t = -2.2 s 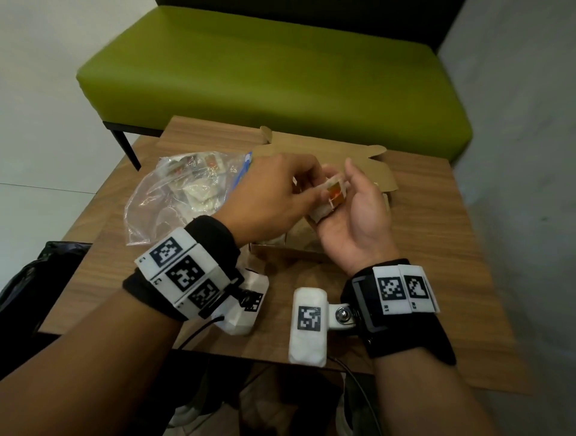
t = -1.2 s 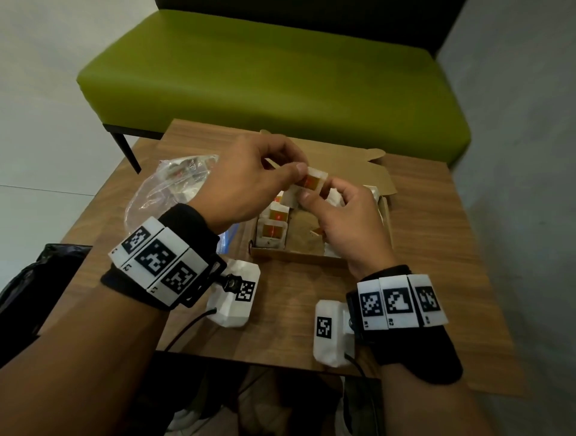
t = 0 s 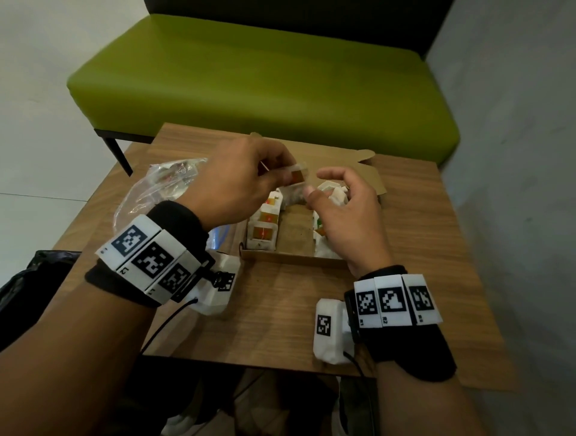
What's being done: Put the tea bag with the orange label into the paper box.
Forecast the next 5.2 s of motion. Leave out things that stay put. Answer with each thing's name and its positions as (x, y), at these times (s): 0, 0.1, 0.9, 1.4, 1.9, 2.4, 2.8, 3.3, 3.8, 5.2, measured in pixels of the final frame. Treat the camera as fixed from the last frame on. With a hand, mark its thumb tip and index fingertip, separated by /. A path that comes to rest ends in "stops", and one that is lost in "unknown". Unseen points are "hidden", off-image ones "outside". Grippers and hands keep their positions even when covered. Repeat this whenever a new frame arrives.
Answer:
tea bag with orange label: (293, 180) (297, 187) (302, 199) (303, 201) stops
tea bag with orange label: hidden hidden hidden (321, 183) (311, 182) (303, 185) (311, 178) (308, 178) (309, 167) (302, 152)
tea bag with orange label: hidden hidden hidden hidden (340, 208) (332, 215) (340, 196) (340, 197) (354, 189) (357, 183)
left hand: (296, 171)/(296, 173) (301, 175)/(299, 177) (308, 175)/(304, 171) (335, 196)/(322, 180) (309, 191)/(302, 167) (297, 165)/(315, 170) (315, 168)/(313, 163) (304, 154)/(305, 157) (308, 145)/(312, 151) (314, 170)/(306, 141)
right hand: (304, 184)/(312, 174) (319, 179)/(325, 174) (365, 165)/(343, 182) (330, 183)/(322, 163) (339, 163)/(314, 178) (310, 195)/(315, 186) (304, 184)/(306, 179) (302, 191)/(311, 184) (317, 176)/(327, 165) (328, 169)/(325, 149)

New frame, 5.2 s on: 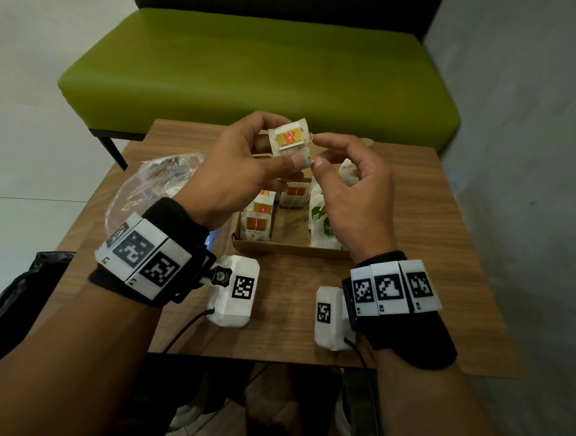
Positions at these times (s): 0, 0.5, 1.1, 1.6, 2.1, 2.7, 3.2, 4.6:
tea bag with orange label: (291, 142) (298, 147) (292, 139) (289, 135) (294, 130) (299, 139) (288, 132) (302, 205)
tea bag with orange label: (348, 172) (349, 171) (344, 174) (333, 178) (348, 172) (346, 169) (330, 176) (347, 191)
left hand: (303, 160)/(295, 130) (300, 158)/(295, 134) (303, 157)/(291, 133) (298, 145)/(287, 133) (296, 143)/(293, 136) (304, 152)/(293, 144) (285, 138)/(286, 140) (302, 191)/(306, 191)
right hand: (318, 158)/(315, 138) (317, 153)/(322, 143) (318, 156)/(315, 161) (306, 161)/(305, 165) (315, 151)/(325, 154) (320, 150)/(316, 158) (301, 156)/(298, 160) (346, 189)/(336, 165)

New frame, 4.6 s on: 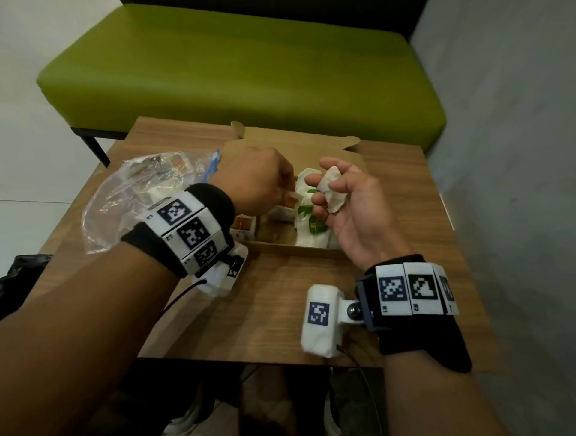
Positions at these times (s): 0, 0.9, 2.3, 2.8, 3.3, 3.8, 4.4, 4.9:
tea bag with orange label: (287, 204) (278, 192) stops
tea bag with orange label: (331, 189) (287, 166) (278, 112) (276, 160) (278, 182) (286, 179) (277, 205) (279, 200)
left hand: (288, 189)/(291, 189) (293, 164)/(294, 159) (265, 101)/(262, 111) (279, 137)/(279, 154) (279, 159)/(271, 171) (288, 174)/(282, 171) (270, 192)/(268, 194) (270, 192)/(272, 191)
right hand: (330, 187)/(320, 163) (286, 188)/(288, 168) (286, 188)/(267, 187) (300, 162)/(296, 164) (299, 165)/(298, 161) (300, 163)/(306, 164) (306, 178)/(305, 180) (306, 177)/(306, 180)

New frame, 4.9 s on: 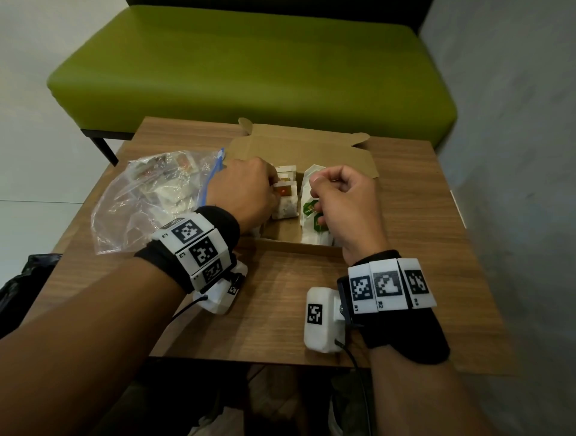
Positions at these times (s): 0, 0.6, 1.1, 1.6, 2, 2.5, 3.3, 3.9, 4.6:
tea bag with orange label: hidden hidden hidden hidden hidden (170, 195) (267, 204) (289, 166) (281, 165)
clear plastic zip bag with tea bags: (157, 196) (157, 196) (137, 217) (142, 225) (144, 224) (153, 215) (137, 206) stops
left hand: (275, 190)/(277, 189) (150, 142)/(131, 136) (124, 203)/(125, 175) (135, 216)/(142, 211) (129, 220)/(144, 206) (142, 204)/(134, 191) (260, 184)/(250, 180) (274, 147)/(275, 151) (276, 148)/(282, 161)
right hand: (311, 175)/(311, 178) (224, 192)/(215, 194) (184, 221)/(184, 232) (155, 249)/(160, 215) (166, 235)/(163, 231) (162, 201)/(158, 207) (271, 150)/(234, 172) (282, 169)/(275, 159) (276, 182)/(274, 176)

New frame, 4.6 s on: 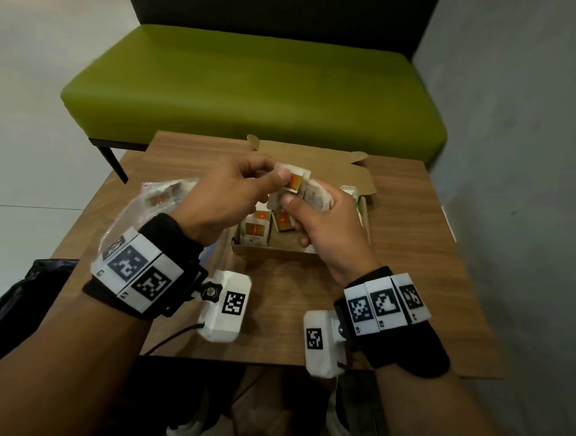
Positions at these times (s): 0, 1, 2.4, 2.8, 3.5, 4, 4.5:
tea bag with orange label: (293, 181) (286, 163) (288, 221) stops
tea bag with orange label: (315, 196) (315, 189) (358, 190) (339, 194) (303, 175) (302, 158) (292, 176)
tea bag with orange label: hidden hidden hidden (333, 215) (321, 210) (351, 184) (345, 183)
left hand: (290, 166)/(294, 178) (288, 154)/(281, 158) (283, 204)/(281, 209) (312, 164)/(307, 159) (298, 172)/(297, 169) (297, 162)/(293, 171) (294, 151)/(297, 158)
right hand: (287, 196)/(285, 190) (287, 184)/(292, 194) (332, 175)/(328, 189) (374, 156)/(306, 182) (322, 161)/(293, 180) (321, 166)/(314, 175) (311, 173)/(308, 186)

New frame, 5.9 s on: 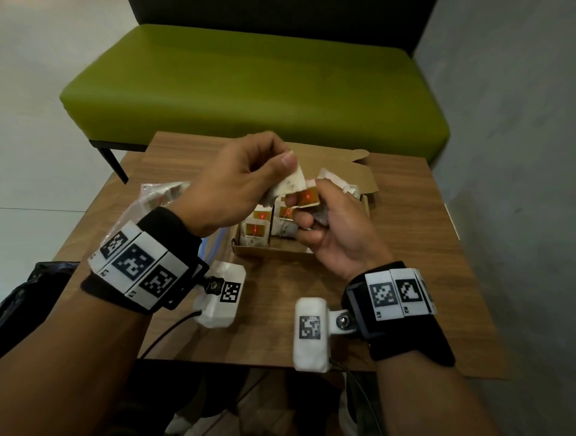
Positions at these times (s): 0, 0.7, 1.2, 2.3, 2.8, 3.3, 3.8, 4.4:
tea bag with orange label: (289, 183) (289, 192) (294, 182) (289, 198) (290, 230) (285, 232) hidden hidden
tea bag with orange label: (335, 184) (344, 179) (342, 174) (325, 204) (336, 205) (310, 201) (293, 231) hidden
left hand: (296, 156)/(291, 173) (303, 157)/(298, 177) (309, 195)/(303, 178) (293, 194)/(288, 194) (289, 214)/(286, 211) (302, 191)/(309, 173) (295, 232)/(293, 234) (290, 216)/(290, 210)
right hand: (306, 180)/(294, 189) (311, 169)/(310, 164) (302, 174)/(304, 166) (292, 208)/(296, 219) (328, 205)/(307, 189) (301, 208)/(311, 186) (303, 226)/(293, 227) (282, 244)/(284, 250)

